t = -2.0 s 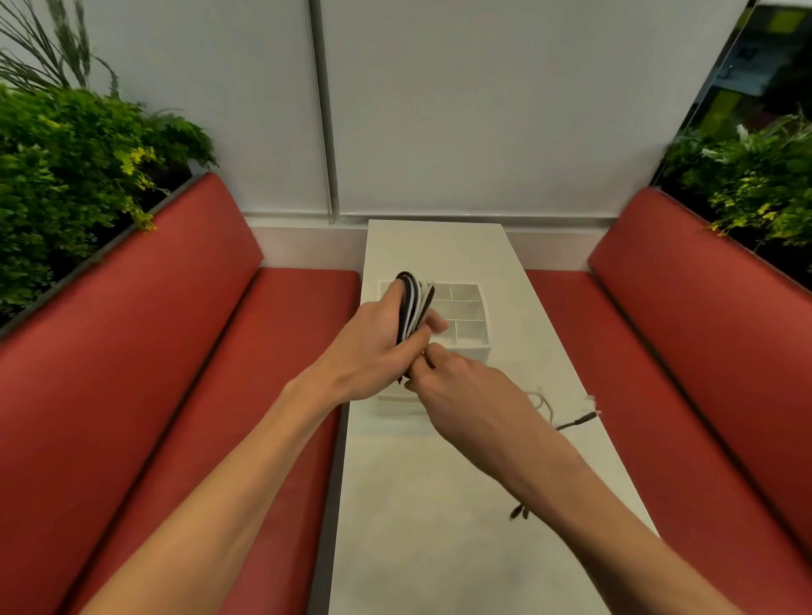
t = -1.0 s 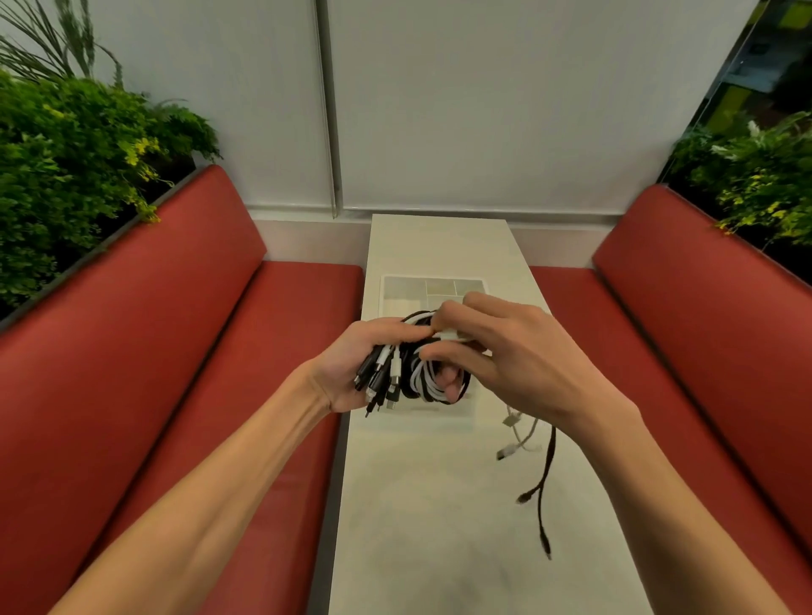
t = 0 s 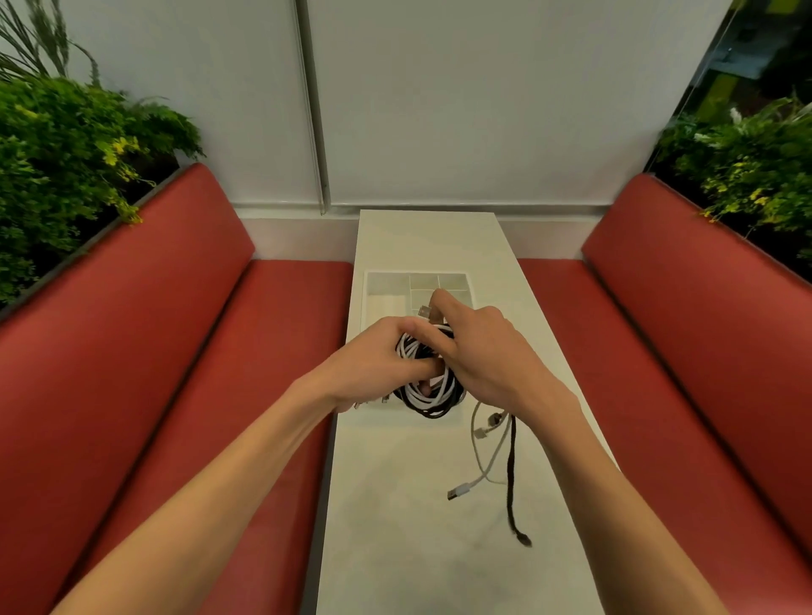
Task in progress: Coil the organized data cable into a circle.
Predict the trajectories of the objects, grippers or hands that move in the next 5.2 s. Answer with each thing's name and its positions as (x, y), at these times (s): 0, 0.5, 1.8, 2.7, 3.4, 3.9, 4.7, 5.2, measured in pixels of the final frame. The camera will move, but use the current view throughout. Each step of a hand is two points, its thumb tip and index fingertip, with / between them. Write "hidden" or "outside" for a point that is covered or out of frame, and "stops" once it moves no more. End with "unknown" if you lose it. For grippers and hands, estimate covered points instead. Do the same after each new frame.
bundle of black and white data cables: (426, 375) (420, 351) (389, 338) (345, 378) (386, 371) (399, 347) (400, 337) (373, 323)
left hand: (438, 367)/(455, 363) (434, 329)/(417, 345) (402, 304)/(428, 327) (391, 342)/(348, 360) (405, 313)/(405, 354) (409, 310)/(397, 329) (383, 296)/(396, 325) (347, 288)/(366, 316)
right hand: (408, 321)/(439, 331) (489, 340)/(494, 408) (450, 342)/(432, 367) (457, 332)/(491, 343) (484, 362)/(489, 363) (464, 357)/(446, 387) (448, 361)/(458, 324) (417, 381)/(387, 389)

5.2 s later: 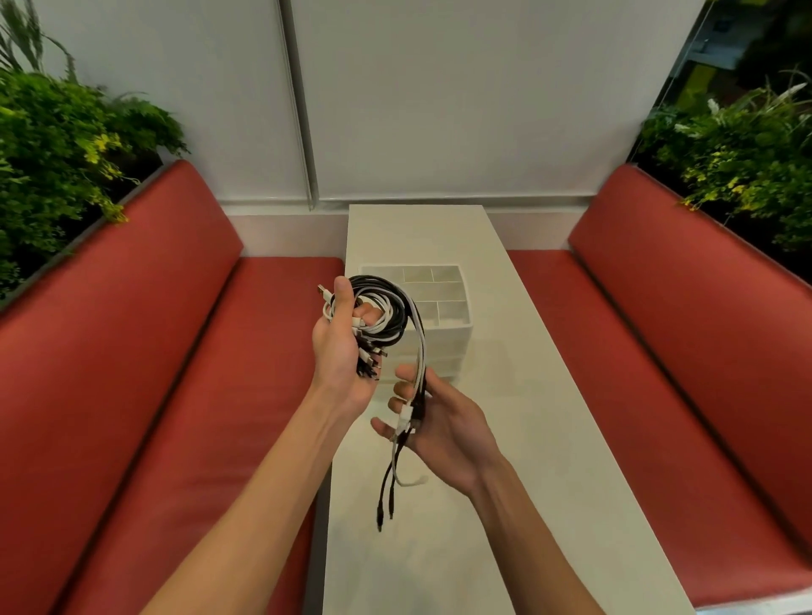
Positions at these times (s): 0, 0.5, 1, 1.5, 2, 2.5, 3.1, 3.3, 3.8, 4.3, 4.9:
bundle of black and white data cables: (373, 314) (367, 326) (373, 325) (382, 376) (393, 410) (365, 416) (380, 377) (378, 377) (369, 394) (366, 414) (340, 439)
left hand: (347, 281)/(366, 308) (345, 290)/(369, 317) (397, 321)/(366, 311) (391, 331)/(399, 359) (423, 389)/(417, 389) (386, 367)/(398, 387) (389, 322)/(382, 351) (387, 320)/(379, 349) (387, 334)/(392, 355) (405, 363)/(393, 390) (371, 385)/(380, 418)
right hand: (417, 370)/(388, 378) (438, 388)/(429, 385) (413, 395)/(399, 378) (374, 374)/(374, 379) (377, 378)/(395, 361) (449, 362)/(453, 409) (447, 385)/(437, 393) (435, 388)/(424, 406) (416, 428)/(412, 446) (405, 429)/(403, 430) (413, 418)/(406, 421)

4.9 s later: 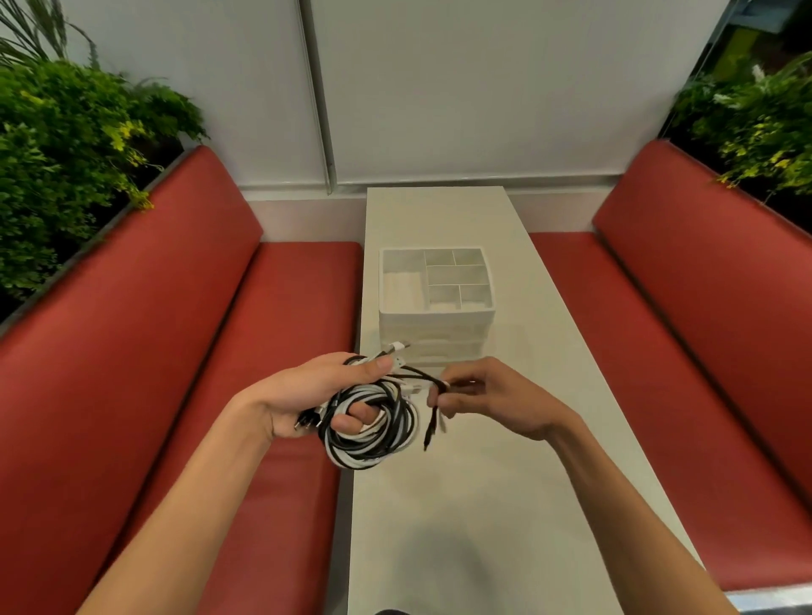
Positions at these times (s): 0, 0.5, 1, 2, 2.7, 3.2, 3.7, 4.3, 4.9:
bundle of black and white data cables: (368, 420) (344, 417) (352, 387) (419, 399) (416, 408) (423, 406) (430, 413) (432, 421) (434, 431)
left hand: (398, 367)/(406, 400) (383, 371)/(364, 402) (381, 338)/(368, 368) (416, 372)/(432, 364) (411, 379)/(424, 379) (415, 381)/(435, 375) (424, 389)/(439, 384) (431, 392)/(439, 386) (432, 402)/(447, 413)
right hand: (439, 400)/(431, 403) (420, 435)/(433, 442) (435, 391)/(422, 417) (464, 360)/(449, 354) (445, 414)/(430, 398) (451, 390)/(441, 375) (452, 393)/(441, 375) (449, 422)/(440, 405) (448, 431)/(437, 406)

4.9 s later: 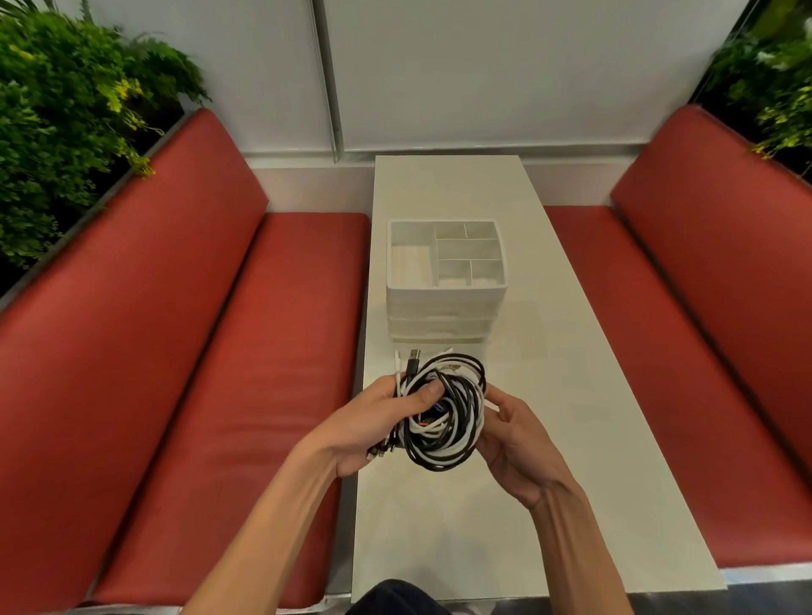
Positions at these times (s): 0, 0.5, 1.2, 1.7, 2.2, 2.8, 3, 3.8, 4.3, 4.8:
bundle of black and white data cables: (441, 412) (452, 402) (466, 428) (488, 493) (493, 489) (491, 489) (491, 489) (486, 492) stops
left hand: (440, 383)/(455, 394) (447, 379)/(445, 374) (470, 405)/(479, 401) (507, 486)/(516, 490) (492, 472)/(492, 455) (492, 505)/(479, 466) (493, 504)/(477, 465) (484, 510)/(474, 472) (486, 514)/(473, 475) (453, 430)/(455, 408)
right hand: (456, 412)/(445, 386) (496, 386)/(458, 388) (477, 403)/(458, 408) (488, 446)/(493, 448) (513, 449)/(525, 470) (518, 472)/(509, 452) (515, 492)/(513, 465) (502, 510)/(514, 471) (499, 508)/(509, 467) (485, 443)/(486, 432)

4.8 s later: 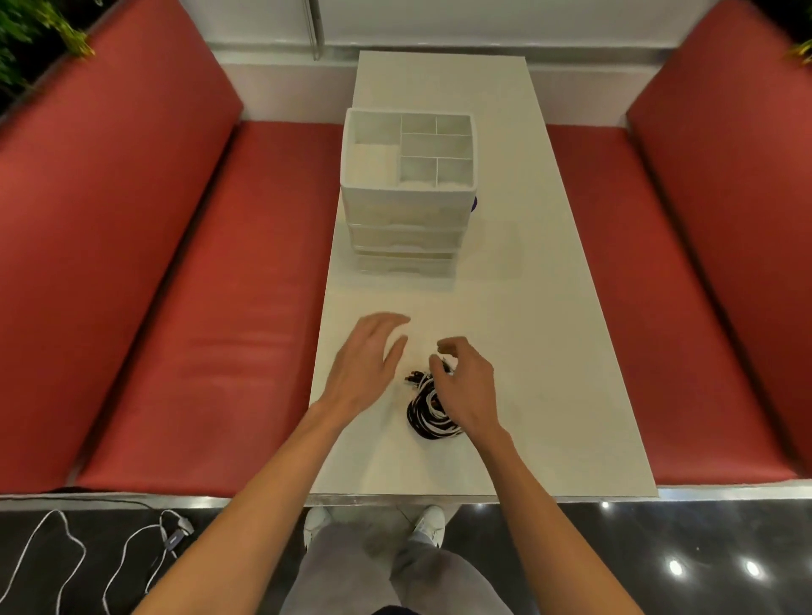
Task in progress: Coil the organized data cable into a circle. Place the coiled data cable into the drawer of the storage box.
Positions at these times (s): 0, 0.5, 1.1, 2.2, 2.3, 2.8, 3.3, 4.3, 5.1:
bundle of black and white data cables: (433, 407) (433, 407) (433, 407) (433, 407) (433, 407) (433, 407) (437, 405) (441, 356) (408, 245)
clear plastic storage box drawer: (405, 264) (405, 264) (412, 260) (410, 290) stops
left hand: (400, 338)/(404, 317) (394, 194)/(397, 168) (404, 188)/(411, 185) (406, 194)/(419, 187) (407, 198)/(420, 186) (415, 328)/(411, 319) (436, 397)/(423, 407) (434, 343)/(437, 341) (397, 248)/(386, 215)
right hand: (436, 355)/(440, 345) (416, 280)/(412, 263) (424, 268)/(406, 258) (448, 312)/(415, 295) (446, 313)/(416, 290) (465, 357)/(466, 345) (457, 405)/(459, 407) (461, 337)/(457, 337) (421, 231)/(425, 223)

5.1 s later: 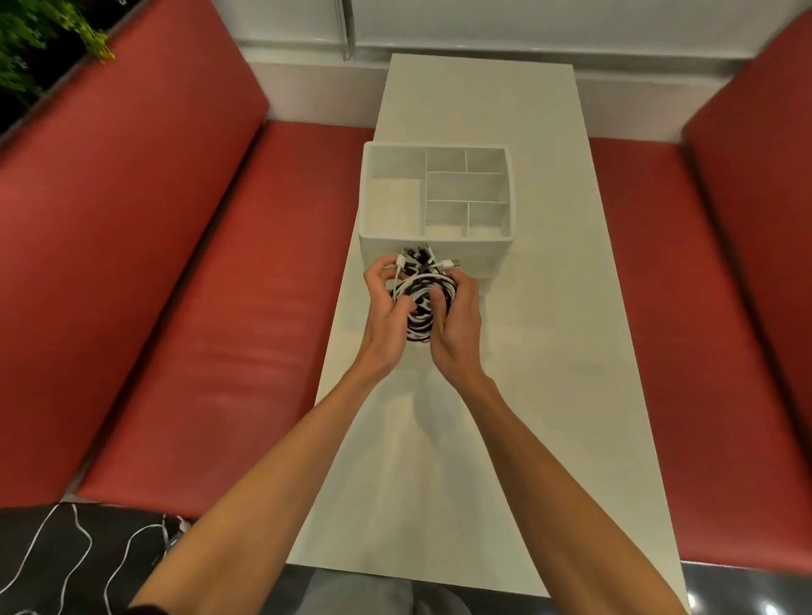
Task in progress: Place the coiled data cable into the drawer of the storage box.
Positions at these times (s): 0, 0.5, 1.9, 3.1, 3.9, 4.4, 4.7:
bundle of black and white data cables: (422, 297) (429, 326) (435, 335) (423, 324) (422, 315) stops
left hand: (408, 306)/(398, 266) (421, 306)/(409, 301) (427, 332)/(429, 308) (395, 356)/(398, 359) (403, 352)/(403, 352) stops
right hand: (437, 287)/(443, 273) (436, 299)/(452, 287) (447, 311)/(459, 319) (421, 348)/(425, 323) (448, 317)/(459, 322) (429, 349)/(422, 348) (417, 337)/(416, 336)

